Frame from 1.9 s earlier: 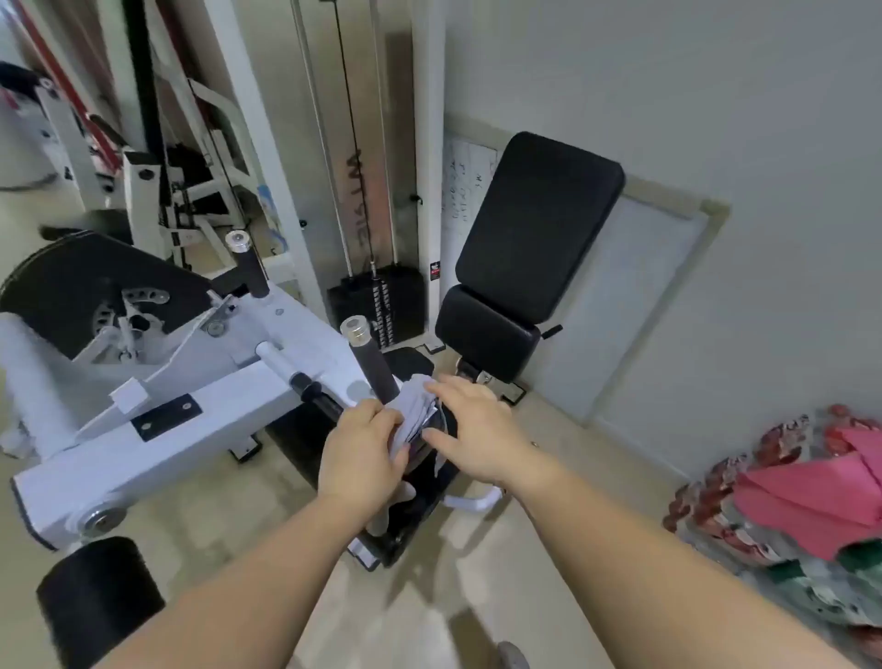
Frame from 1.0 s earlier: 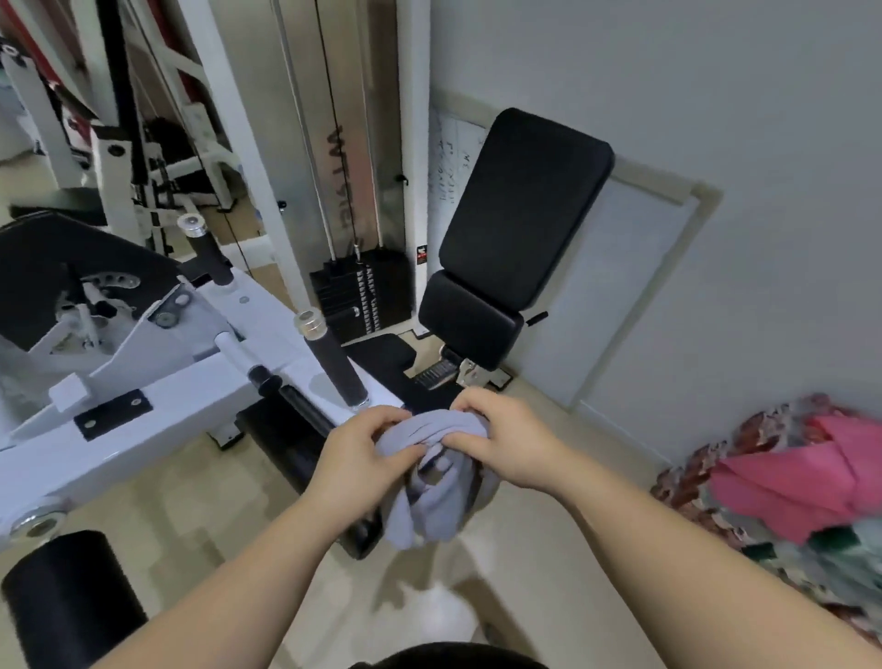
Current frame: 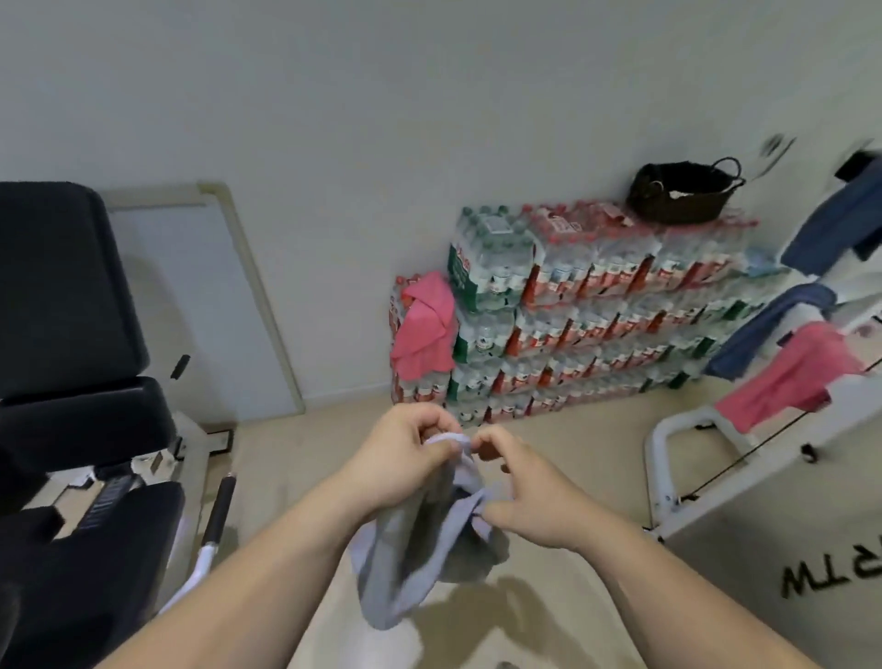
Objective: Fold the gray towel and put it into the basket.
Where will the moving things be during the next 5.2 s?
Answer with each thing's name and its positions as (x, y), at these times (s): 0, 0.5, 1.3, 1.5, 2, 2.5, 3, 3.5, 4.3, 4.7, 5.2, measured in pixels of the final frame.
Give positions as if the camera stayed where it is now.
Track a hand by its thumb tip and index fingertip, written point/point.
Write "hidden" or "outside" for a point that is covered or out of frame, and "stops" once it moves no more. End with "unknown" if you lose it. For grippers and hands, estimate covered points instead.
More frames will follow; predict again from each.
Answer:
gray towel: (427, 531) (599, 397) (555, 281) (554, 265) (576, 245) (571, 195) (558, 221) (568, 219) (575, 222) (566, 219) (553, 213)
left hand: (454, 446)/(460, 449) (593, 349)/(598, 349) (543, 238)/(544, 239) (530, 225)/(533, 225) (533, 217)/(537, 217) (520, 152)/(518, 154) (563, 220)/(544, 215) (566, 213)/(547, 208) (501, 226)/(499, 232) (474, 215)/(474, 215) (472, 219)/(471, 223)
right hand: (482, 502)/(465, 456) (602, 366)/(626, 366) (618, 304)/(612, 307) (626, 288)/(615, 290) (637, 240)/(632, 246) (619, 152)/(617, 155) (576, 214)/(583, 205) (582, 208)/(588, 198) (551, 217)/(540, 206) (549, 218)/(540, 206) (535, 206)/(532, 208)

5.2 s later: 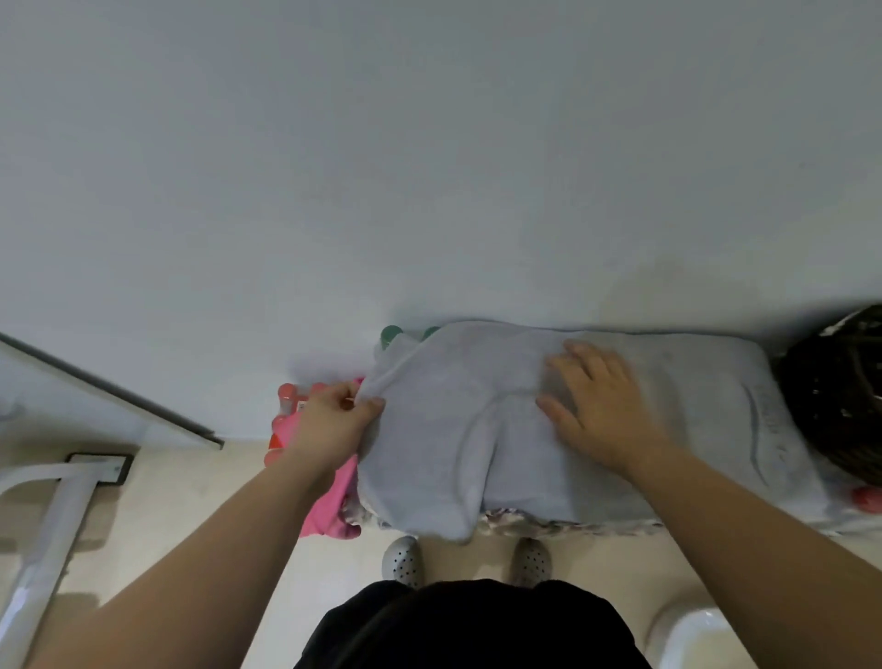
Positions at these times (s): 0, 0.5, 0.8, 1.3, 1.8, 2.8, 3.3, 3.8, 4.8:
gray towel: (579, 430) (565, 416) (554, 417) (513, 416) (570, 420) (640, 419) (657, 421) (667, 426) (647, 434)
left hand: (381, 396)/(377, 403) (399, 415)/(408, 392) (379, 441)/(359, 444) (315, 482)/(315, 476) (415, 454)/(423, 415) (662, 478)/(658, 423) (764, 487)/(740, 440) (585, 477)/(567, 471) (570, 545)/(555, 548)
right hand: (540, 394)/(548, 363) (393, 356)/(411, 384) (367, 334)/(385, 312) (312, 333)/(341, 314) (399, 323)/(422, 293) (653, 372)/(631, 332) (715, 389)/(706, 351) (592, 399)/(576, 351) (529, 387)/(535, 357)

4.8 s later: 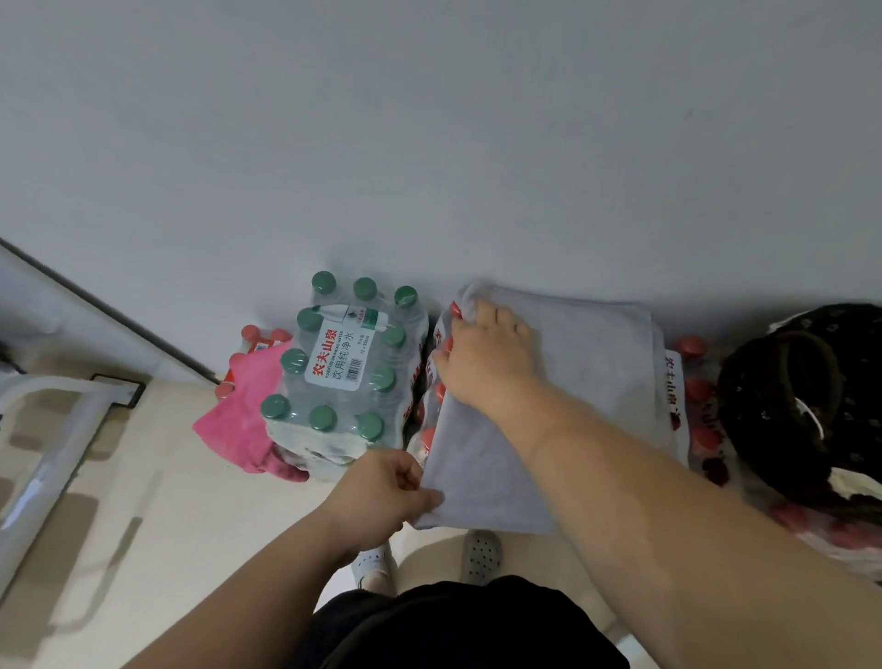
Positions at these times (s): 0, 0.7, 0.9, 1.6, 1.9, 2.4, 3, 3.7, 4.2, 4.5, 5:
gray towel: (544, 407) (361, 372) (359, 376) (368, 363) (378, 371) (378, 377) (394, 376) (390, 380) (375, 408) (380, 408) (394, 409)
left hand: (436, 499)/(421, 500) (240, 442)/(228, 445) (235, 438)/(226, 437) (445, 449)/(411, 443) (443, 477)/(423, 462) (407, 457)/(403, 461) (485, 466)/(468, 467) (368, 426)/(336, 361) (321, 486)/(324, 443) (326, 400)/(317, 353) (324, 337)/(325, 332)
right hand: (437, 344)/(456, 318) (239, 308)/(281, 263) (278, 314)/(308, 268) (440, 346)/(459, 316) (452, 357)/(457, 319) (447, 360)/(452, 320) (466, 386)/(474, 328) (405, 379)/(430, 319) (407, 446)/(433, 383) (426, 424)/(449, 395) (462, 351)/(464, 334)

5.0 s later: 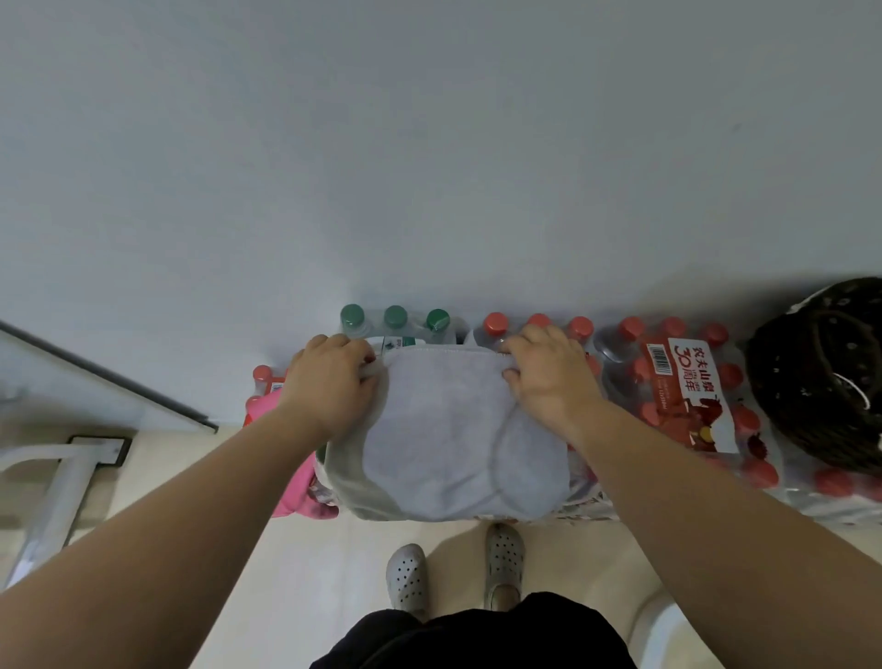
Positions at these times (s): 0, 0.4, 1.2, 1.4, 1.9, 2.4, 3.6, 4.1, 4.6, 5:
gray towel: (448, 435) (451, 446) (511, 576) (536, 609) (519, 594) (477, 465) (449, 387) (446, 392) (459, 395) (464, 396)
left hand: (368, 372)/(365, 366) (357, 389)/(355, 381) (387, 539)/(346, 557) (385, 560)/(375, 574) (345, 516)/(353, 503) (352, 383)/(361, 380) (326, 428)/(340, 408) (358, 395)/(356, 391) (431, 388)/(410, 327) (436, 390)/(408, 329)
right hand: (506, 368)/(503, 350) (536, 384)/(540, 379) (655, 521)/(663, 536) (696, 537)/(712, 556) (666, 512)/(649, 498) (589, 393)/(584, 388) (557, 441)/(554, 433) (529, 395)/(545, 410) (556, 349)/(547, 349) (500, 360)/(516, 324)

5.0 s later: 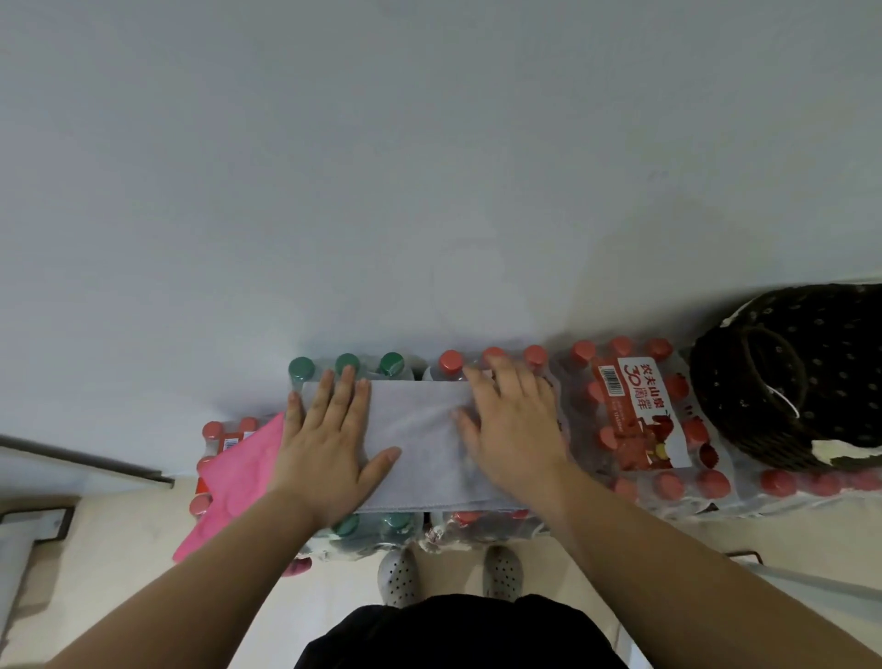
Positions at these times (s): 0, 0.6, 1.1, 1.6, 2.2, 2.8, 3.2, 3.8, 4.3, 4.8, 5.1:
gray towel: (425, 444) (404, 444) (412, 444) (485, 442) (507, 442) (505, 443) (497, 440) (485, 435) (484, 434) (542, 421) (538, 427)
left hand: (395, 442)/(361, 379) (347, 442)/(324, 388) (342, 448)/(330, 379) (466, 433)/(467, 345) (511, 443)/(499, 392) (537, 458)/(510, 379) (465, 423)/(441, 376) (466, 415)/(456, 400) (454, 415)/(445, 395) (529, 396)/(549, 391) (555, 434)/(539, 376)
right hand: (457, 405)/(470, 363) (385, 451)/(423, 377) (371, 453)/(413, 387) (508, 418)/(509, 376) (533, 433)/(520, 414) (523, 461)/(513, 385) (491, 435)/(507, 369) (471, 441)/(501, 375) (469, 455)/(494, 382) (540, 429)/(557, 368) (550, 415)/(539, 370)

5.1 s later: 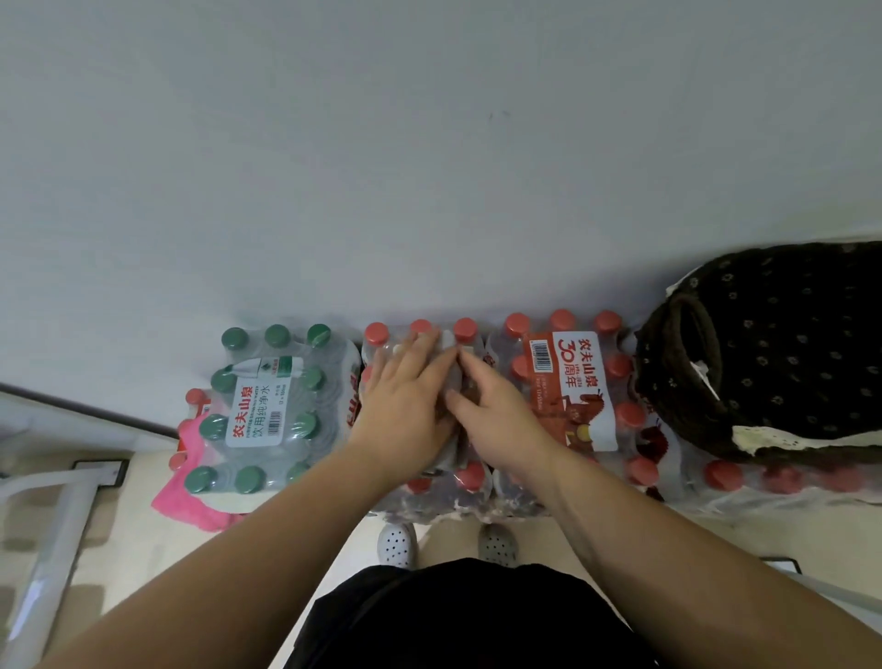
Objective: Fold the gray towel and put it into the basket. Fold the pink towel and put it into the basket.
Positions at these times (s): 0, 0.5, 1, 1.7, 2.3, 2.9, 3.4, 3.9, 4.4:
gray towel: (434, 400) (447, 399) (428, 400) (477, 392) (842, 314) (731, 365) (728, 366) (731, 365) (806, 369)
left hand: (447, 407)/(447, 348) (473, 424)/(461, 348) (443, 418)/(398, 368) (477, 398)/(483, 340) (811, 326)/(790, 233) (728, 389)/(706, 305) (719, 389)/(700, 304) (723, 387)/(699, 300) (586, 401)/(549, 324)
right hand: (442, 387)/(441, 341) (459, 417)/(452, 351) (441, 426)/(450, 359) (494, 330)/(547, 258) outside (718, 331)/(726, 289) (710, 384)/(697, 317) (705, 374)/(692, 314) (628, 342)/(624, 261)

